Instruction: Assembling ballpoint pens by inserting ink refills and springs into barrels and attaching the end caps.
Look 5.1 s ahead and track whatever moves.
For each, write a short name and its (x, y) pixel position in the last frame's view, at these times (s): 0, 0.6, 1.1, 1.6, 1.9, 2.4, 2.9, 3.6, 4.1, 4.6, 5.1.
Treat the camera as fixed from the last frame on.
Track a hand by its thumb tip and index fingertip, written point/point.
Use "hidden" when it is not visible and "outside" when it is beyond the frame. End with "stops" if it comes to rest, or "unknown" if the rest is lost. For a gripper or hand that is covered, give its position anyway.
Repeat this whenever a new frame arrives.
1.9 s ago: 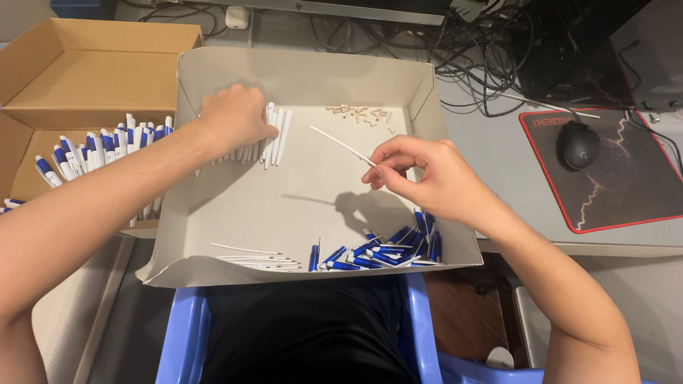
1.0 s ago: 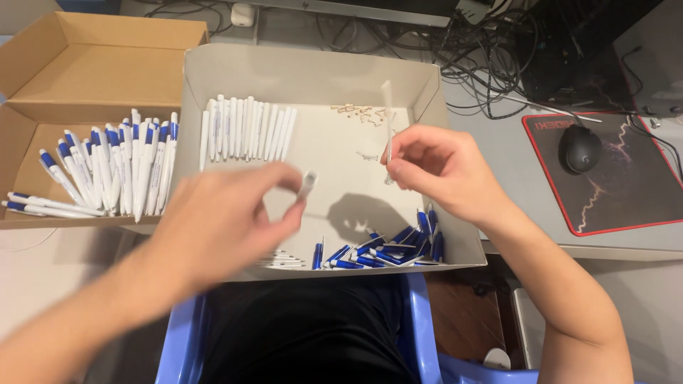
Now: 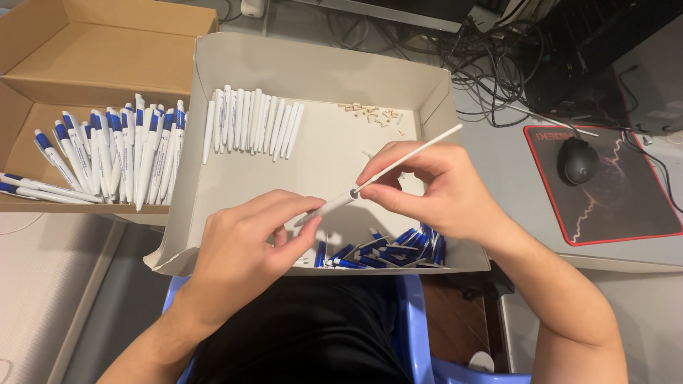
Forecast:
thin white ink refill: (410, 157) (358, 189) hidden hidden hidden hidden hidden hidden hidden hidden hidden
white pen barrel: (327, 207) (325, 207) (279, 198) (284, 206) (289, 207) (289, 204) (300, 204) (299, 205) (301, 206) stops
small tan plastic pen insert: hidden hidden hidden hidden hidden hidden (324, 180) (314, 188) stops
left hand: (314, 219)/(322, 211) (312, 221)/(318, 214) (271, 210)/(272, 197) (277, 220)/(278, 211) (283, 221)/(279, 214) (282, 218)/(281, 215) (286, 220)/(292, 215) (287, 223)/(289, 216) (289, 223)/(290, 215) stops
right hand: (364, 193)/(361, 182) (356, 204)/(335, 183) (384, 120)/(379, 121) (376, 116)/(376, 121) (380, 117)/(381, 119) (367, 121)/(374, 123) (331, 184)/(323, 182) (321, 191)/(310, 186) (320, 191)/(309, 185) (320, 195)/(310, 191) (323, 195)/(303, 190)

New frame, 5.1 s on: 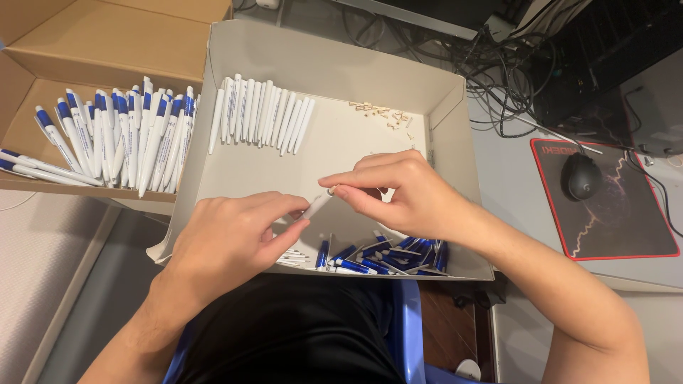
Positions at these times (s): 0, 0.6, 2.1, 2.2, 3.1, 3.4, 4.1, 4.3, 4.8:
white pen barrel: (315, 206) (312, 205) (313, 205) (314, 206) (312, 196) (322, 190) (328, 192) stops
small tan plastic pen insert: (332, 190) (329, 188) (345, 189) (347, 189) hidden hidden hidden hidden hidden
blue and white pen end cap: hidden hidden (389, 172) (385, 173) (375, 183) (380, 187) (378, 194) stops
left hand: (301, 223)/(302, 214) (301, 223)/(302, 215) (299, 215)/(311, 209) (299, 216)/(310, 207) (296, 210)/(307, 191) (300, 201)/(305, 187) (312, 204)/(313, 188) stops
right hand: (339, 193)/(319, 187) (346, 198)/(328, 179) (414, 171)/(409, 163) (409, 172)/(404, 166) (401, 186)/(397, 181) (401, 192)/(397, 187) (393, 200)/(391, 199) (395, 198)/(392, 201) (397, 194)/(393, 212)

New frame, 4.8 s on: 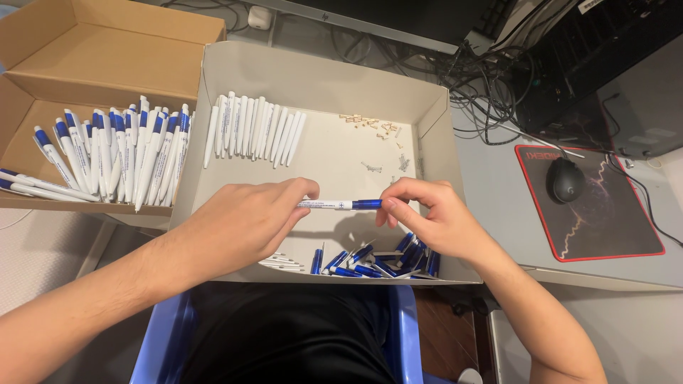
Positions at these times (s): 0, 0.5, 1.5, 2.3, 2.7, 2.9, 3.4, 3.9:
left hand: (304, 213)/(307, 198) (303, 214)/(313, 198) (301, 217)/(311, 204) (306, 221)/(314, 203) (301, 215)/(319, 195) (303, 218)/(314, 206) (304, 218)/(318, 203) (306, 220)/(313, 212)
right hand: (385, 200)/(383, 218) (386, 201)/(385, 223) (380, 203)/(377, 217) (379, 212)/(379, 217) (382, 209)/(384, 232) (383, 208)/(388, 237) (376, 219)/(370, 209) (381, 209)/(381, 231)

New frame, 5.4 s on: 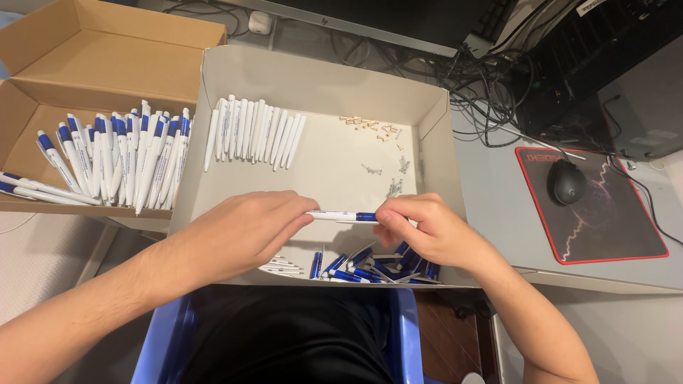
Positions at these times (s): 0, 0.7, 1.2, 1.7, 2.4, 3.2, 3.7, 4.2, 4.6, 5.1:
white pen barrel: (323, 215) (321, 216) (323, 215) (321, 214) (321, 217) (325, 217) (281, 156) (251, 157) (189, 128) (127, 139)
blue and white pen end cap: (366, 217) (369, 214) (365, 216) (371, 215) (373, 216) (371, 221) (269, 97) (229, 94) (148, 51) (130, 109)
left hand: (306, 224)/(311, 217) (306, 223)/(301, 223) (308, 218)/(305, 221) (305, 221)/(302, 218) (307, 221)/(314, 214) (308, 223)/(310, 220) (291, 184)/(297, 176) (268, 186)/(229, 84) (217, 158)/(102, 5) (138, 164)/(140, 152)
right hand: (381, 214)/(384, 239) (375, 223)/(363, 214) (379, 216)/(367, 221) (377, 223)/(367, 206) (379, 220)/(368, 225) (380, 220)/(374, 241) (376, 222)/(360, 215) (374, 224)/(360, 219) (373, 227)/(359, 220) (371, 233)/(363, 236)

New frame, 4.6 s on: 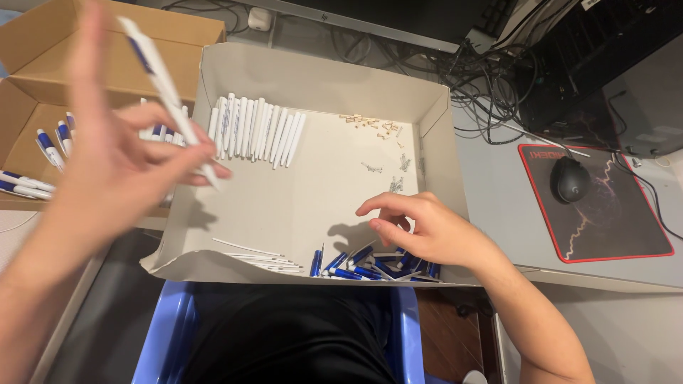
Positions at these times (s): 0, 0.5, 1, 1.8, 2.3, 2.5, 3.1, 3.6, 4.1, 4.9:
white pen barrel: (185, 126) (125, 138) (121, 133) (120, 146) (120, 157) stops
blue and white pen end cap: (140, 48) (128, 108) (122, 103) (139, 113) stops
thin white ink refill: hidden hidden hidden hidden hidden hidden hidden (297, 190) (305, 198) (322, 212)
left hand: (213, 157)/(93, 2) (136, 163)/(139, 151) (136, 160)/(133, 142) (223, 173)/(225, 158) (278, 257)/(286, 247) (268, 261)/(275, 254) (286, 233)/(295, 235) (300, 187)/(300, 190) (298, 179)/(320, 168) (319, 218)/(334, 213)
right hand: (373, 225)/(359, 218) (371, 231)/(363, 235) (368, 238)/(364, 243) (370, 238)/(366, 242) (381, 207)/(370, 208) (389, 185)/(379, 180) (373, 170)/(372, 169) (378, 171)/(379, 171) (394, 161)/(391, 165) (361, 214)/(353, 208)

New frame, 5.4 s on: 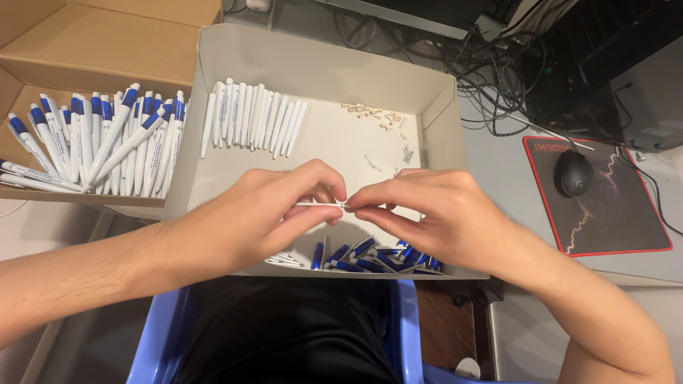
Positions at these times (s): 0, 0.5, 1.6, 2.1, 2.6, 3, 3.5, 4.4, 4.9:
thin white ink refill: (317, 205) (334, 193) (367, 133) (378, 126) (391, 122) (409, 129) (432, 134) (413, 159) hidden
small metal spring: (347, 207) (352, 194) hidden hidden hidden (405, 166) (395, 170) hidden hidden
white pen barrel: hidden hidden hidden hidden (298, 126) (314, 128) (359, 193) (358, 193) (347, 182)
left hand: (334, 215)/(337, 205) (330, 199)/(343, 200) (355, 159)/(366, 110) (297, 107)/(289, 109) (297, 133)/(279, 131) (303, 139)/(290, 139) (343, 203)/(339, 199) (346, 205)/(341, 199) (334, 197)/(330, 192)
right hand: (360, 220)/(352, 209) (371, 195)/(361, 192) (384, 148)/(380, 159) (404, 150)/(400, 153) (403, 158)/(403, 162) (407, 160)/(404, 166) (402, 167)/(399, 162) (385, 184)/(376, 174) (394, 133)/(390, 130)

